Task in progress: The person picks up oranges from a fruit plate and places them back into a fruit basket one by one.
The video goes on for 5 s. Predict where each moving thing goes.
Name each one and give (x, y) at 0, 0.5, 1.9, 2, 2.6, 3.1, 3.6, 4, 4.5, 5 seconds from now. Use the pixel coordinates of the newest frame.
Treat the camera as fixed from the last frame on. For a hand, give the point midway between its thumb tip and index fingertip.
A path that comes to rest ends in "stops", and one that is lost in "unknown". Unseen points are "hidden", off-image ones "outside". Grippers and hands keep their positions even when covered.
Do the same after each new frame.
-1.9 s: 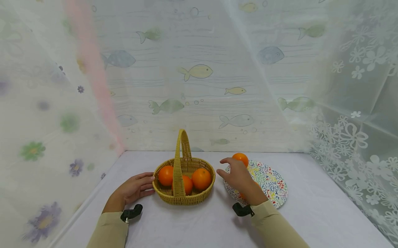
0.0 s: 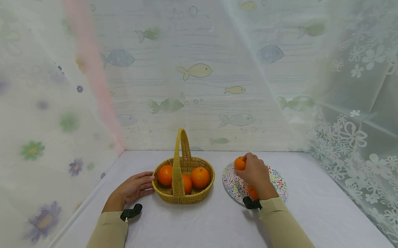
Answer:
orange: (242, 165) (240, 167) (237, 163) (237, 161) (237, 155) (238, 154) (234, 152) (227, 153) (212, 156) (197, 158)
right hand: (239, 166) (240, 166) (236, 159) (236, 158) (236, 153) (234, 150) (230, 149) (223, 151) (208, 155) (194, 156)

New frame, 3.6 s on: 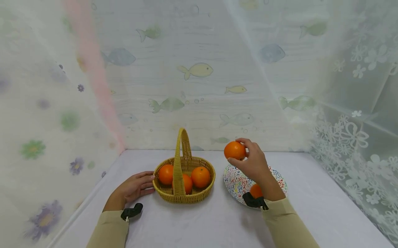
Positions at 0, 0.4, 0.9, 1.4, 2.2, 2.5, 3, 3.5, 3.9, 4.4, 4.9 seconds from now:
orange: (234, 152) (228, 153) (213, 156) (198, 157) (190, 163) (190, 165) (190, 167) stops
right hand: (231, 149) (224, 150) (209, 155) (195, 156) (187, 161) (186, 165) (188, 166) (194, 165) (213, 171) (235, 177) (242, 183)

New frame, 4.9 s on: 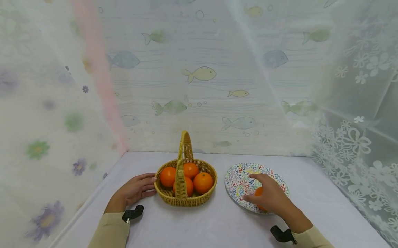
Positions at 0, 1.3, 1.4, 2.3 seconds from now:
orange: (264, 199) (252, 183) (247, 181) (211, 176)
right hand: (244, 186) (240, 183) (237, 181) (200, 175)

